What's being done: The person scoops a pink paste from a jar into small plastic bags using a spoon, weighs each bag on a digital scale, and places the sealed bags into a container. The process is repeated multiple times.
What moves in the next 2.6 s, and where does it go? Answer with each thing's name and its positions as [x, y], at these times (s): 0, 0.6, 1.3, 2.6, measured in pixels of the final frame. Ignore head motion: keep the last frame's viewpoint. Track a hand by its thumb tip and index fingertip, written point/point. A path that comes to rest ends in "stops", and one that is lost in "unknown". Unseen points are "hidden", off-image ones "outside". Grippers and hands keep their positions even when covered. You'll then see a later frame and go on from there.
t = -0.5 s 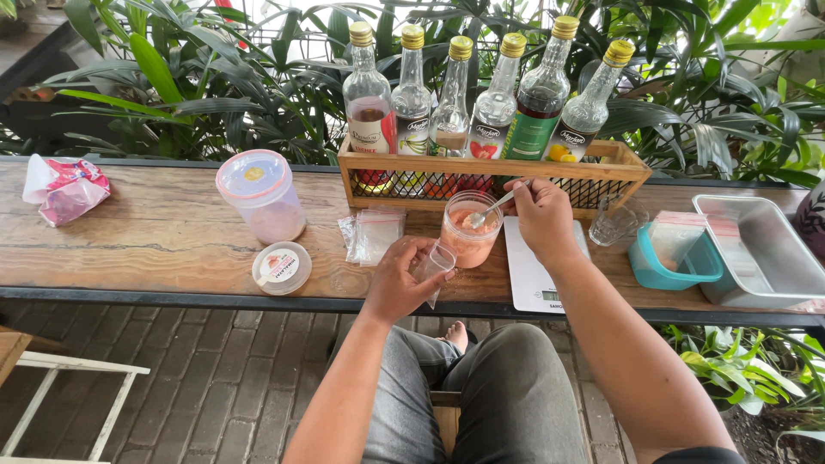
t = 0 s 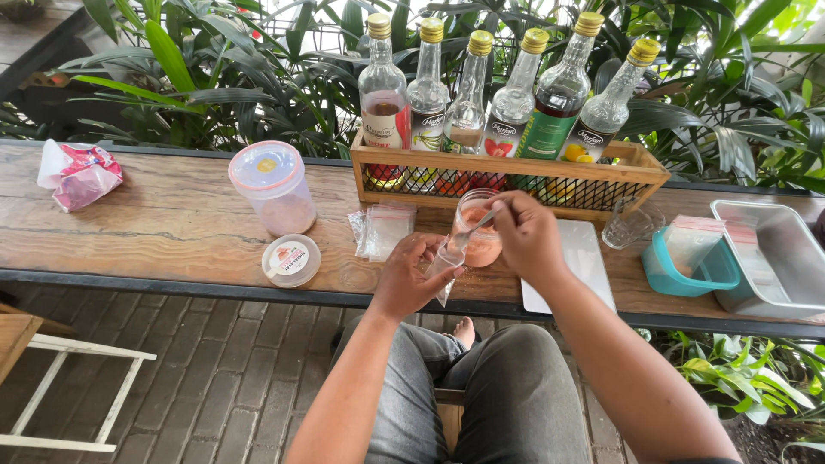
metal spoon: [477, 226] [499, 209] [490, 223] [500, 202]
right hand: [500, 205]/[485, 208] [529, 192]/[513, 190] [501, 206]/[491, 207] [527, 189]/[513, 188]

